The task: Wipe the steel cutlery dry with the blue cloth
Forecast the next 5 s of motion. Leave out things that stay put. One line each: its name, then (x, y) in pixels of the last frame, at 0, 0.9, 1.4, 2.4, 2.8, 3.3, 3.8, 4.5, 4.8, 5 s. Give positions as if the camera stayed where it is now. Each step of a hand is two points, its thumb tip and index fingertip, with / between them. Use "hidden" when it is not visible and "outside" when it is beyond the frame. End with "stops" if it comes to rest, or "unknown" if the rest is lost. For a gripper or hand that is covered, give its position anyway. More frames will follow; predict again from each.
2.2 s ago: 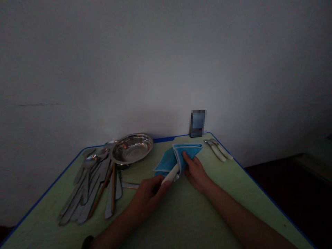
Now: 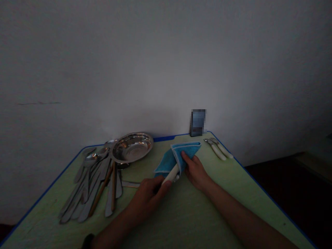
blue cloth: (177, 156) (177, 156) (177, 156) (175, 157) (174, 157) (179, 155) (179, 153) (178, 155) (175, 152) (177, 149)
white-handled steel fork: (175, 170) (175, 170) (175, 170) (173, 171) (174, 171) (175, 169) (164, 156) (166, 159) (174, 164) (175, 163)
left hand: (170, 182)/(164, 196) (171, 182)/(165, 196) (170, 183)/(164, 196) (168, 182)/(161, 196) (169, 182)/(161, 197) (169, 182)/(164, 195) (160, 168)/(158, 182) (163, 172)/(161, 183) (168, 180)/(164, 190) (167, 178)/(163, 190)
right hand: (183, 152)/(180, 153) (183, 152)/(180, 154) (182, 152)/(179, 153) (180, 155)/(177, 154) (180, 156)/(179, 154) (189, 147)/(183, 151) (186, 154)/(182, 151) (182, 160)/(182, 155) (187, 150)/(182, 151) (194, 146)/(185, 148)

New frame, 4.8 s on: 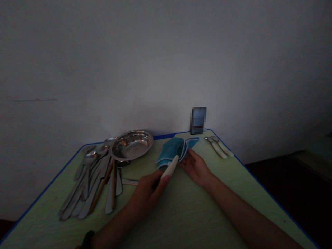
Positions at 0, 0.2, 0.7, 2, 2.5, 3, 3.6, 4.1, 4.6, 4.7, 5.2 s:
blue cloth: (175, 149) (177, 147) (174, 153) (181, 153) (181, 150) (180, 151) (181, 151) (181, 151) (180, 152) (180, 155) (174, 156)
white-handled steel fork: (174, 162) (175, 161) (173, 168) (176, 169) (168, 158) (169, 162) (168, 160) (168, 163) (159, 156) (156, 154) (155, 160)
left hand: (168, 178)/(164, 188) (167, 175)/(163, 188) (169, 178)/(165, 189) (172, 182)/(164, 195) (155, 166)/(155, 178) (163, 170)/(162, 180) (156, 168)/(156, 180) (164, 169)/(164, 169) (155, 164)/(156, 156) (157, 165)/(155, 152) (159, 166)/(141, 147)
right hand: (187, 148)/(182, 149) (194, 144)/(185, 145) (182, 153)/(179, 149) (188, 146)/(185, 153) (188, 146)/(184, 149) (182, 150)/(180, 149) (185, 148)/(182, 148) (184, 148)/(182, 148) (192, 148)/(189, 144) (192, 148)/(188, 143) (191, 145)/(176, 149)

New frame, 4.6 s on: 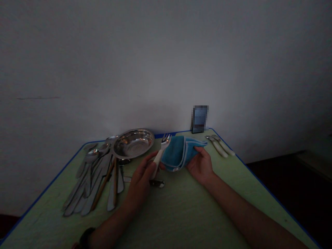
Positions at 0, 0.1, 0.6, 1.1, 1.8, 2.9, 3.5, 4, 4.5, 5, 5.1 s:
blue cloth: (181, 151) (181, 153) (175, 155) (178, 161) (175, 173) (174, 183) (183, 183) (180, 186) (179, 184) stops
white-handled steel fork: (160, 154) (157, 152) (156, 159) (159, 165) (162, 159) hidden (168, 167) (170, 172) (172, 167) stops
left hand: (156, 163)/(157, 154) (158, 163)/(156, 151) (160, 164)/(142, 145) (160, 166)/(143, 149) (145, 157)/(150, 154) (165, 175)/(165, 182) (154, 163)/(154, 173) (163, 167)/(161, 176) (154, 162)/(159, 162) (158, 164)/(161, 153) (158, 164)/(161, 153)
right hand: (193, 147)/(190, 142) (194, 147)/(190, 142) (192, 143)/(177, 148) (176, 158)/(162, 154) (174, 164)/(174, 159) (169, 179)/(168, 175) (179, 174)/(183, 175) (174, 177)/(180, 177) (175, 173)/(181, 175) (178, 170)/(183, 174) (177, 171)/(182, 174)

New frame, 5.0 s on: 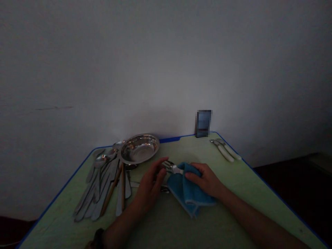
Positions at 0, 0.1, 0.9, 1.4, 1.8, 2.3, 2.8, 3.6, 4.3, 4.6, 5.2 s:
blue cloth: (188, 188) (187, 189) (186, 190) (187, 190) (186, 190) (187, 191) (187, 191) (187, 190) (191, 194) (192, 195) (190, 196)
white-handled steel fork: (179, 171) (179, 171) (178, 170) (178, 170) (178, 171) (178, 171) (179, 171) (178, 170) (182, 174) (179, 179) (178, 179)
left hand: (164, 169)/(167, 158) (164, 169)/(167, 158) (163, 169)/(163, 166) (165, 168)/(164, 166) (165, 168)/(163, 166) (165, 168)/(164, 166) (165, 168)/(164, 166) (165, 168)/(163, 167) (171, 177)/(172, 168) (178, 188)/(177, 174) (172, 179)/(173, 173)
right hand: (184, 174)/(189, 179) (184, 176)/(189, 179) (181, 179)/(185, 179) (181, 179)/(187, 180) (181, 180)/(187, 180) (181, 179)/(186, 180) (181, 179)/(187, 180) (181, 179)/(186, 179) (185, 183)/(192, 185) (184, 180)/(191, 184) (182, 188)/(184, 185)

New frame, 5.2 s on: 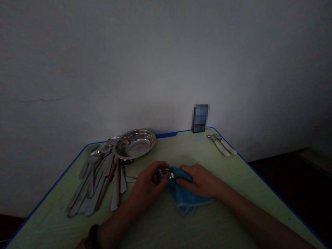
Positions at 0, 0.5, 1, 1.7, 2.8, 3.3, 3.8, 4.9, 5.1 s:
blue cloth: (186, 191) (186, 192) (192, 181) (188, 202) (184, 197) (184, 192) (183, 193) (186, 160) (188, 160)
white-handled steel fork: (173, 174) (172, 177) (171, 167) (175, 181) (175, 178) (176, 173) (164, 169) (177, 180) (182, 181)
left hand: (168, 175)/(168, 169) (168, 174)/(164, 184) (155, 163)/(155, 175) (174, 184)/(167, 194) (164, 171)/(161, 183) (167, 170)/(171, 170) (162, 167)/(166, 166) (179, 188)/(184, 184) (182, 190)/(181, 197)
right hand: (178, 183)/(180, 180) (177, 184)/(180, 181) (189, 171)/(191, 173) (180, 188)/(185, 188) (178, 188)/(183, 186) (179, 182)/(182, 182) (179, 182)/(181, 179) (189, 158)/(185, 157) (197, 151)/(188, 154)

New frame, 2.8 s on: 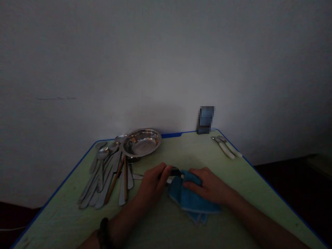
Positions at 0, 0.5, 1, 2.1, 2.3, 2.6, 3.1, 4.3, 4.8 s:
blue cloth: (190, 194) (190, 190) (189, 191) (192, 159) (194, 159) (191, 159) (197, 157) (198, 156) (194, 154)
white-handled steel fork: (182, 176) (182, 171) (171, 167) (183, 178) (188, 179) (185, 177) (190, 173) (189, 169) (185, 170)
left hand: (171, 168)/(168, 180) (174, 168)/(178, 168) (170, 164)/(173, 164) (185, 186)/(190, 183) (188, 188)/(187, 195) (186, 184)/(188, 190) (187, 182)/(188, 188) (181, 180)/(182, 191) (180, 179)/(175, 191)
right hand: (184, 185)/(189, 184) (186, 180)/(187, 180) (186, 180)/(187, 177) (196, 157)/(191, 156) (203, 151)/(194, 154) (190, 166)/(188, 160) (203, 153)/(194, 152) (197, 155)/(196, 155) (195, 157)/(192, 156)

